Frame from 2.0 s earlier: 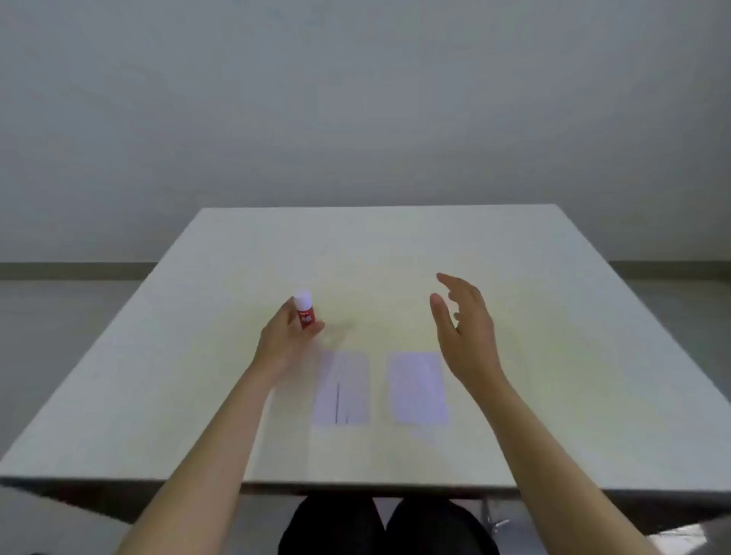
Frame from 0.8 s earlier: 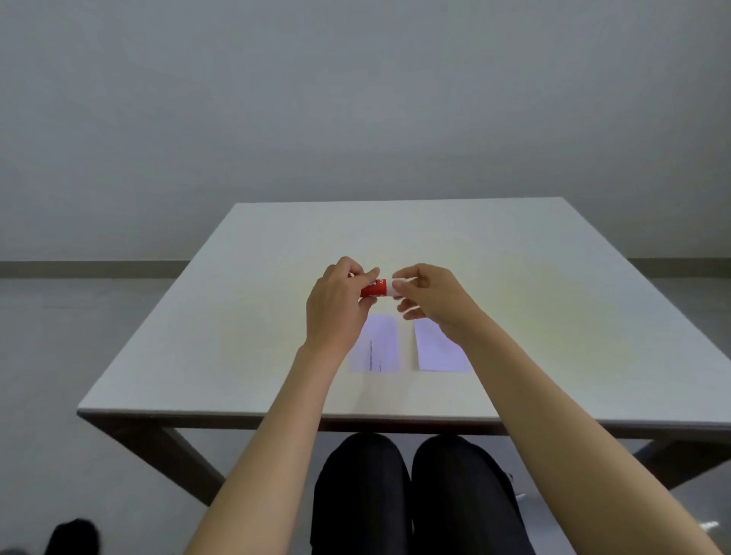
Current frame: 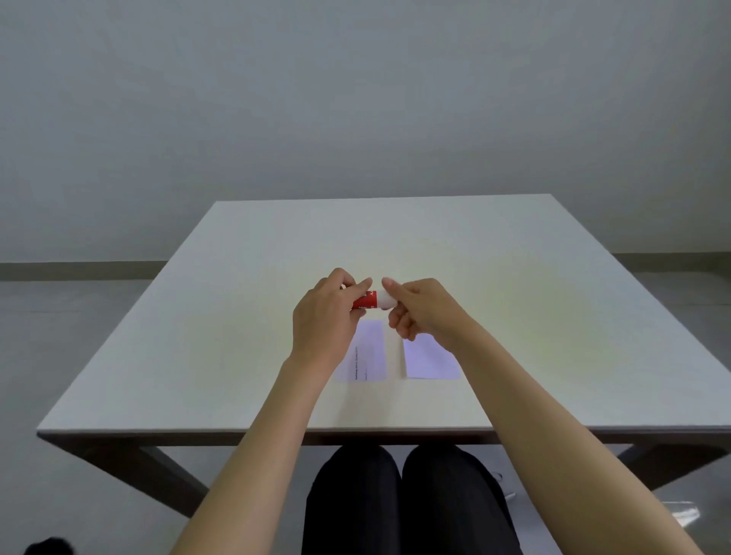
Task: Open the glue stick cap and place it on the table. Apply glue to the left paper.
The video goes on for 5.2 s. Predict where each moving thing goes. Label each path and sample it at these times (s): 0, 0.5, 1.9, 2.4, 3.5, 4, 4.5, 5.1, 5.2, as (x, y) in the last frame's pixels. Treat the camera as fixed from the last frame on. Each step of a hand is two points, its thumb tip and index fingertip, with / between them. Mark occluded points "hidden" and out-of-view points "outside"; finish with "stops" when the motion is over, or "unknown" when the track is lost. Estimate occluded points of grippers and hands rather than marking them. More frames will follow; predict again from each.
red glue stick: (362, 300) (326, 300) (360, 297) (348, 291) (357, 289) (404, 299) (367, 329) (364, 347) (369, 340)
white glue stick cap: (386, 300) (462, 284) (456, 293) stops
left hand: (358, 304)/(368, 274) (331, 296)/(332, 293) (367, 288)/(361, 293) (354, 281)/(348, 289) (361, 279)/(357, 285) (344, 352)/(339, 316) (348, 370)/(347, 316) stops
right hand: (380, 283)/(384, 308) (462, 284)/(457, 279) (382, 299)/(376, 317) (376, 294)/(370, 316) (390, 281)/(368, 319) (398, 297)/(392, 298) (358, 329)/(356, 327) (357, 353)/(359, 357) (361, 344)/(361, 347)

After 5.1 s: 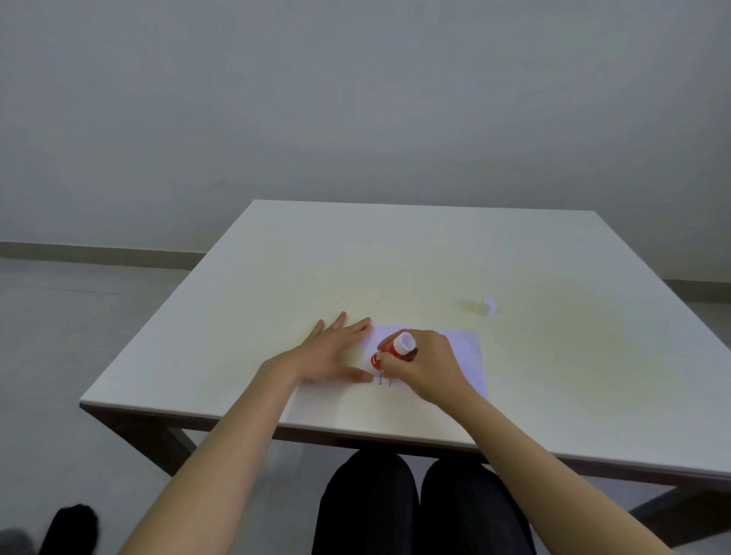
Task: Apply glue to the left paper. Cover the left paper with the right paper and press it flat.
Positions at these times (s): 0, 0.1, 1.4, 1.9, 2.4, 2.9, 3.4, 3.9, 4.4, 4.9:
red glue stick: (391, 352) (397, 346) (418, 345) (402, 339) (387, 324) (433, 313) (419, 305) (344, 257) (340, 280) (342, 281)
left hand: (373, 375)/(371, 320) (372, 374)/(371, 319) (371, 377)/(370, 318) (372, 377)/(370, 318) (372, 375)/(374, 320) (372, 375)/(369, 317) (430, 313)/(433, 299) (345, 254)/(346, 268) (341, 278)/(343, 291) (350, 295)/(338, 282)
right hand: (384, 357)/(385, 362) (388, 349)/(388, 352) (408, 350)/(404, 352) (396, 344)/(395, 348) (384, 326)/(382, 330) (429, 312)/(425, 307) (426, 311)/(412, 312) (454, 330)/(457, 326) (445, 342)/(453, 331) (417, 363)/(413, 349)

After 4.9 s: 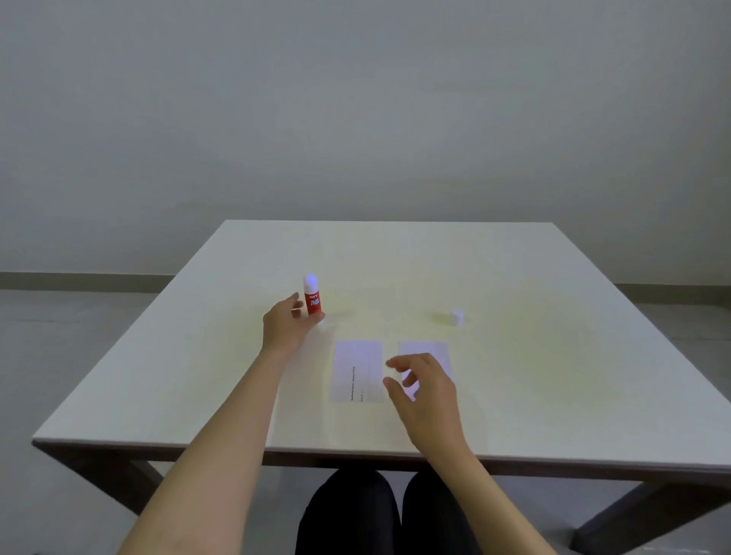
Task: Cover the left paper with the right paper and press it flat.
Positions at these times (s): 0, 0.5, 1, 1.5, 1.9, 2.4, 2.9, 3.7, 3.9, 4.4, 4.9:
white paper slip with pen lines: (356, 371) (356, 369) (339, 399) (409, 333) (423, 346) (428, 355) (430, 364) (430, 366) (430, 367) (429, 372) (408, 371)
left hand: (321, 312)/(310, 299) (252, 299)/(222, 303) (272, 304)/(259, 302) (371, 342)/(372, 354) (392, 341)/(394, 345) (400, 354)/(400, 361) (401, 364)/(401, 370) (403, 368)/(401, 373) (403, 372)/(399, 377) (408, 368)/(420, 342) (398, 385)/(393, 336)
right hand: (387, 376)/(383, 363) (308, 428)/(347, 422) (341, 456)/(340, 459) (442, 342)/(439, 342) (454, 356)/(452, 357) (451, 364)/(457, 374) (453, 376)/(458, 387) (458, 384)/(460, 391) (459, 383)/(465, 385) (458, 381)/(464, 382) (429, 375)/(445, 379)

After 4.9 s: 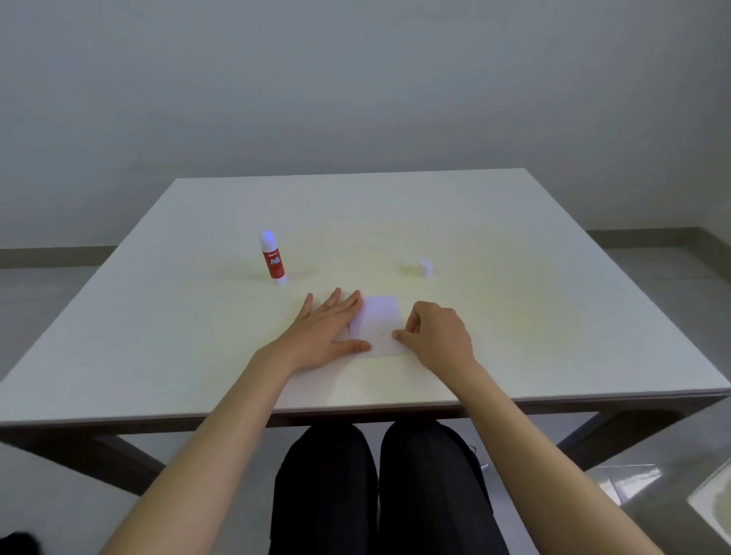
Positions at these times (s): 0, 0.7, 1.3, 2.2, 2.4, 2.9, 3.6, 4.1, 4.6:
white paper slip with pen lines: (377, 326) (347, 326) stops
left hand: (367, 341)/(362, 292) (336, 348)/(322, 287) (339, 354)/(336, 300) (335, 340)/(332, 295) (333, 346)/(335, 298) (331, 346)/(334, 297) stops
right hand: (399, 329)/(415, 332) (370, 337)/(363, 301) (340, 355)/(335, 312) (340, 336)/(340, 333) (346, 335)/(340, 304) (358, 320)/(354, 287) (355, 327)/(357, 291) (345, 337)/(345, 300) (356, 330)/(359, 292)

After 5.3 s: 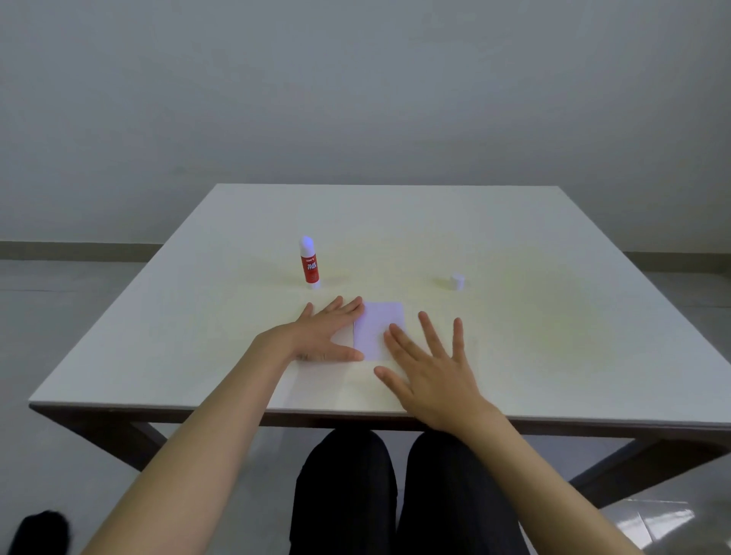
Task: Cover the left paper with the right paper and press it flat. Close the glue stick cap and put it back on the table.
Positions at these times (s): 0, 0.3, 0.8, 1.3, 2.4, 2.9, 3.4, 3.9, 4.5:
red glue stick: (310, 264) (310, 264) (310, 264) (310, 264) (321, 258) (374, 269) (383, 266) (384, 265) (377, 267)
left hand: (363, 355)/(363, 301) (364, 355)/(363, 301) (366, 355)/(363, 300) (366, 353)/(361, 300) (331, 261)/(331, 259) (383, 272)/(384, 257) (398, 267)/(387, 258) (399, 263)/(388, 254) (391, 263)/(381, 258)
right hand: (378, 368)/(386, 321) (377, 372)/(373, 331) (361, 334)/(370, 297) (368, 342)/(384, 300) (398, 331)/(398, 305) (395, 277)/(364, 309) (388, 293)/(403, 287) (395, 300)/(405, 295) (391, 296)/(402, 295)

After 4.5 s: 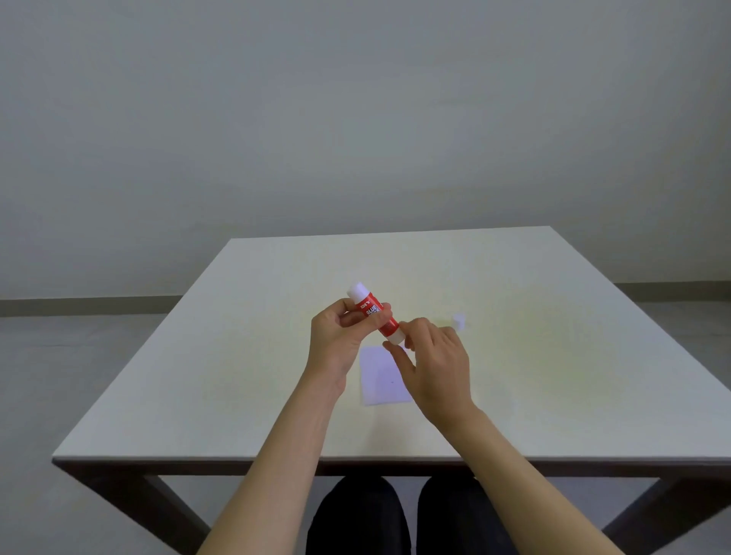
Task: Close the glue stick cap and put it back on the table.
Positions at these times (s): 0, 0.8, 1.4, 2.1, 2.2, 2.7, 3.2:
red glue stick: (378, 314) (348, 328) (360, 334) (371, 340) (369, 342) (362, 332) (332, 322)
white glue stick cap: (458, 323) (413, 319) (387, 319) (395, 328) (388, 335) (376, 317) (328, 303)
left hand: (390, 310)/(381, 305) (354, 335)/(351, 307) (364, 336)/(371, 319) (383, 339)/(383, 324) (379, 338)/(381, 323) (371, 338)/(366, 325) (338, 319)/(325, 316)
right hand: (393, 339)/(403, 338) (413, 322)/(410, 312) (392, 322)/(384, 309) (390, 331)/(388, 326) (388, 325)/(405, 339) (389, 318)/(410, 350) (398, 393)/(396, 357)

